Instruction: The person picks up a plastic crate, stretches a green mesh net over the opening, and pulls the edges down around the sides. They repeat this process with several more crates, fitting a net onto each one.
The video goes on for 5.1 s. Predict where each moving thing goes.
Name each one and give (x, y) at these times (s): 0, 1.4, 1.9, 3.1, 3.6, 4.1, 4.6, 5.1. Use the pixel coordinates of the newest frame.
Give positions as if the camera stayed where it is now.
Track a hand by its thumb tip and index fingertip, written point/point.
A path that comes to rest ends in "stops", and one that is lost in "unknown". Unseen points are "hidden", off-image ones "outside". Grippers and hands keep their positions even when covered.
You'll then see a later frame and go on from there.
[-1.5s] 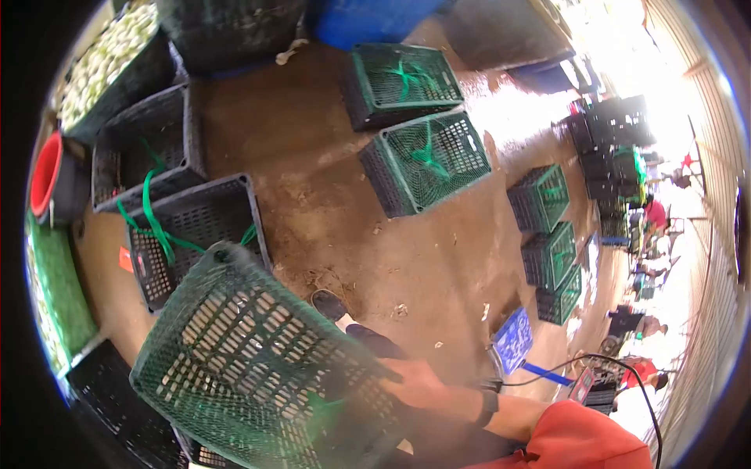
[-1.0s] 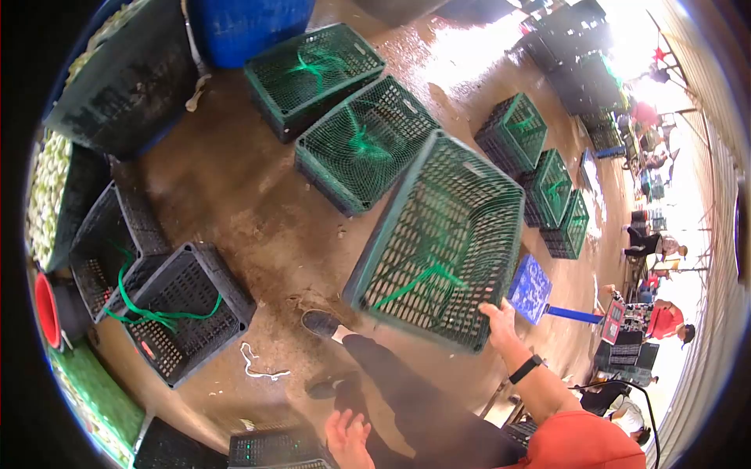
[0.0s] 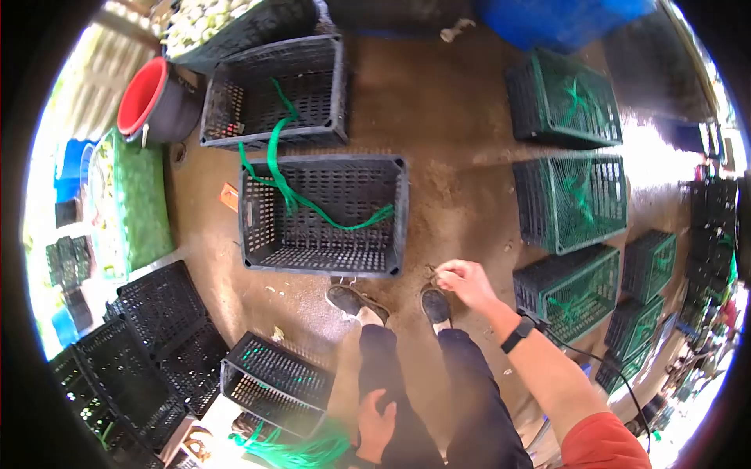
black plastic crate: (323, 216) (265, 238) (243, 241) stops
green mesh net: (275, 147) (296, 70) (264, 65) (191, 92) (178, 60) (208, 32) (203, 47) (205, 49)
left hand: (396, 406)/(385, 394) (248, 288)/(243, 286) (261, 79)/(246, 54) (145, 182)/(148, 189) (163, 90)/(165, 96) (195, 48)/(189, 62) (209, 32)/(214, 39) (204, 52)/(209, 57)
right hand: (443, 275)/(439, 274) (291, 76)/(287, 85) (279, 74)/(269, 86) outside (243, 8)/(237, 14) (208, 21)/(213, 23) (197, 42)/(207, 33) (202, 32)/(210, 37)

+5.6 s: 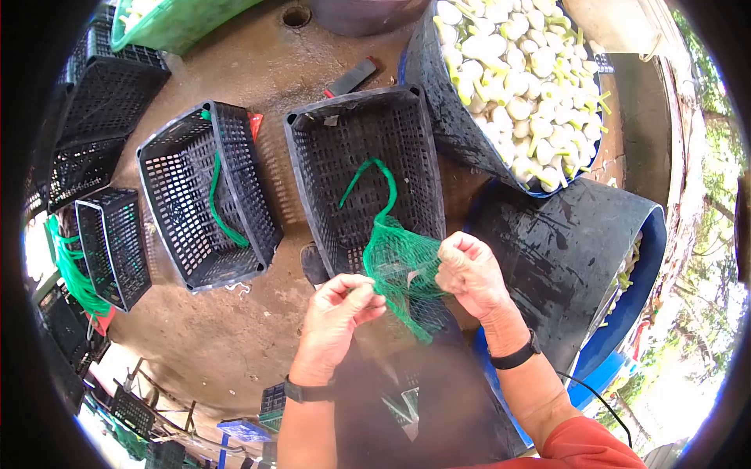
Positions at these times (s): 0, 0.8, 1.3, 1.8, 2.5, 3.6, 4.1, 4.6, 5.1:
black plastic crate: (366, 185) (366, 185) (366, 185) (366, 185) (337, 188) (346, 193) (351, 195) (368, 205) (372, 210)
green mesh net: (397, 258) (354, 274) (375, 212) (345, 188) (337, 135) (351, 171) (363, 185) (379, 200) (370, 222)
left hand: (366, 288)/(368, 285) (200, 263)/(201, 266) (313, 219)/(304, 220) (256, 172)/(258, 182) (253, 144)/(264, 148) (276, 246)/(282, 244) (315, 250)/(317, 249) (336, 252)/(334, 252) (316, 288)/(302, 283)
right hand: (445, 253)/(445, 253) (493, 246)/(495, 250) (431, 185)/(441, 192) (422, 162)/(424, 173) (411, 111)/(404, 120) (428, 244)/(428, 251) (433, 268)/(428, 269) (425, 283)/(420, 287) (428, 284)/(424, 290)

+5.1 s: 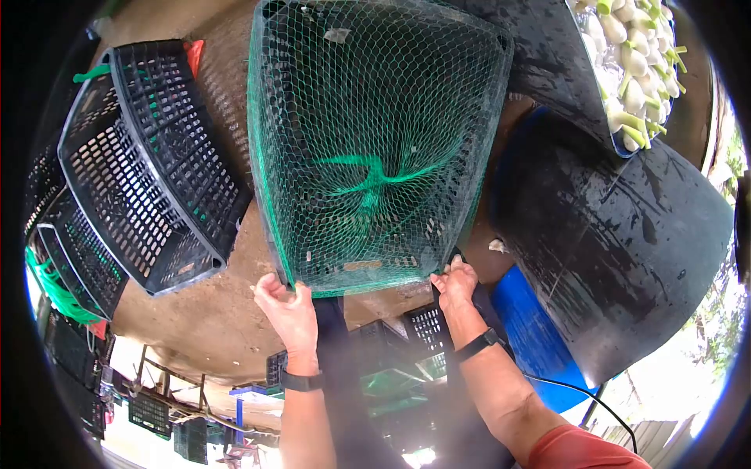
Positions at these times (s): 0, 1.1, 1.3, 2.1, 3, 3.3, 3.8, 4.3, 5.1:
black plastic crate: (373, 147) (356, 156) (364, 141) (361, 144) (371, 149) (372, 145) (370, 149) (365, 133) (304, 65)
green mesh net: (373, 170) (392, 125) (392, 114) (387, 142) (380, 178) (379, 188) (373, 193) (364, 194) (298, 106)
left hand: (299, 285)/(278, 280) (281, 290)/(277, 286) (293, 296)/(282, 281) (317, 268)/(324, 267) (293, 282)/(263, 271) (290, 288)/(279, 270) (279, 289)/(271, 271) (270, 286)/(260, 271) (218, 278)/(213, 254)
right hand: (457, 254)/(451, 262) (451, 246)/(449, 253) (449, 254)/(451, 259) (458, 271)/(451, 275) (423, 227)/(437, 215) (422, 228)/(431, 217) (413, 238)/(422, 218) (413, 241)/(421, 226) (440, 146)/(469, 108)

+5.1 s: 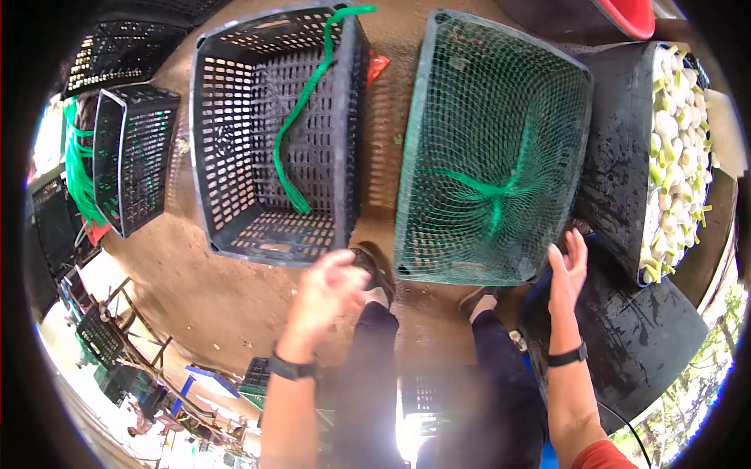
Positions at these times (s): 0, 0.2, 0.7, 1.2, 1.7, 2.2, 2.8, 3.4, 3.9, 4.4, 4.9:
green mesh net: (296, 113) (296, 113) (258, 142) (160, 309) (185, 418) hidden hidden hidden hidden hidden (61, 241)
left hand: (361, 278)/(351, 254) (292, 207)/(285, 191) (262, 241)/(265, 223) (200, 375)/(194, 372) (139, 396)/(132, 393) unknown
right hand: (552, 250)/(572, 232) (529, 290)/(544, 270) (361, 310)/(365, 283) (201, 366)/(200, 353) (413, 446)/(396, 443) unknown

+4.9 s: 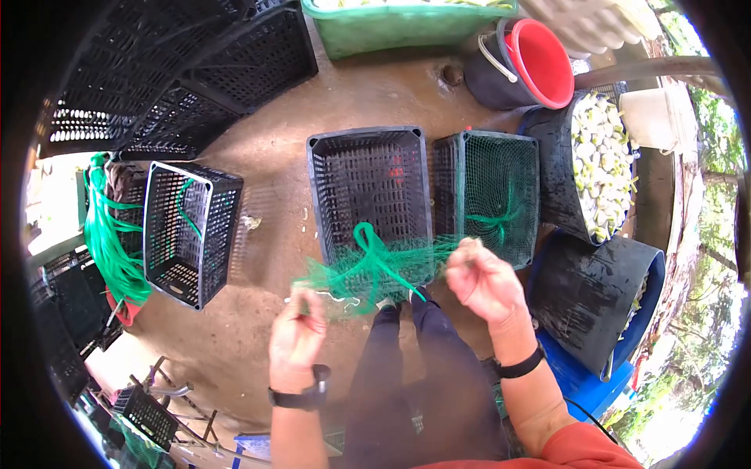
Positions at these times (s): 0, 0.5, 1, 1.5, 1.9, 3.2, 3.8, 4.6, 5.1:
black plastic crate: (370, 209) (370, 209) (370, 209) (368, 196) (368, 186) (361, 196) (363, 209) (366, 219) (364, 222)
green mesh net: (375, 265) (408, 252) (374, 173) (361, 161) (360, 149) (365, 175) (377, 201) (371, 218) (361, 219)
left hand: (288, 292)/(294, 286) (215, 266)/(233, 250) (278, 164)/(277, 167) (290, 162)/(292, 162) (292, 173)/(297, 177) (314, 245)/(314, 243) (339, 254)/(342, 256) (350, 284)/(335, 278) (343, 309)/(335, 301)
right hand: (478, 240)/(474, 245) (538, 196)/(527, 200) (460, 133)/(457, 147) (429, 145)/(426, 154) (436, 158)/(434, 163) (437, 200)/(433, 206) (443, 260)/(445, 267) (431, 292)/(433, 291) (434, 281)/(435, 278)

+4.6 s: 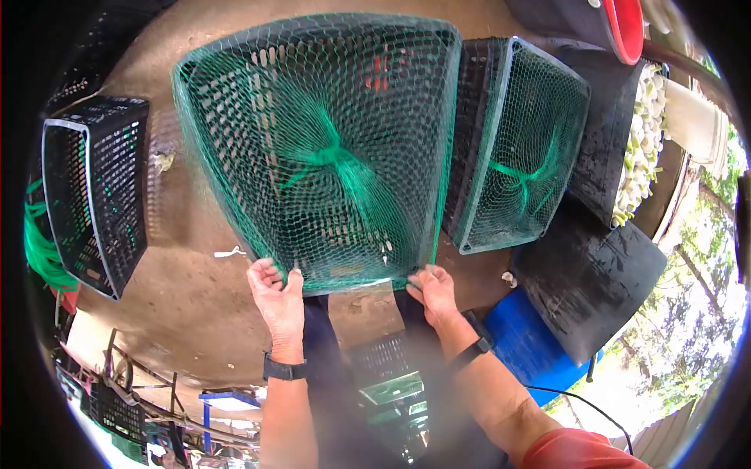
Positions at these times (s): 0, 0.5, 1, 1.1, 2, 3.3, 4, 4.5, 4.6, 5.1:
black plastic crate: (323, 152) (318, 157) (330, 164) (330, 164) (337, 141) (359, 114) stops
black plastic crate: (95, 196) (95, 196) (95, 196) (95, 196) (95, 196) (131, 164) (154, 159) stops
green mesh net: (332, 155) (314, 155) (319, 153) (320, 153) (320, 153) (337, 119) stops
green mesh net: (62, 166) (62, 166) (62, 166) (62, 166) (62, 166) (62, 166) (62, 166) (87, 171) (59, 192) hidden
left hand: (294, 271)/(270, 261) (287, 302)/(275, 286) (287, 288)/(275, 280) (289, 285)/(275, 277) (273, 260)/(249, 236) (184, 216)/(175, 199) (161, 184)/(160, 185) (130, 169)/(138, 165) (118, 213)/(128, 211) (138, 366)/(143, 361)
right hand: (418, 273)/(420, 269) (425, 258)/(426, 253) (418, 254)/(421, 247) (417, 253)/(419, 246) (388, 274)/(387, 258) (181, 302)/(180, 297) (186, 291)/(187, 284) (197, 279)/(198, 271) (189, 273)/(192, 259) (81, 266)/(82, 269)

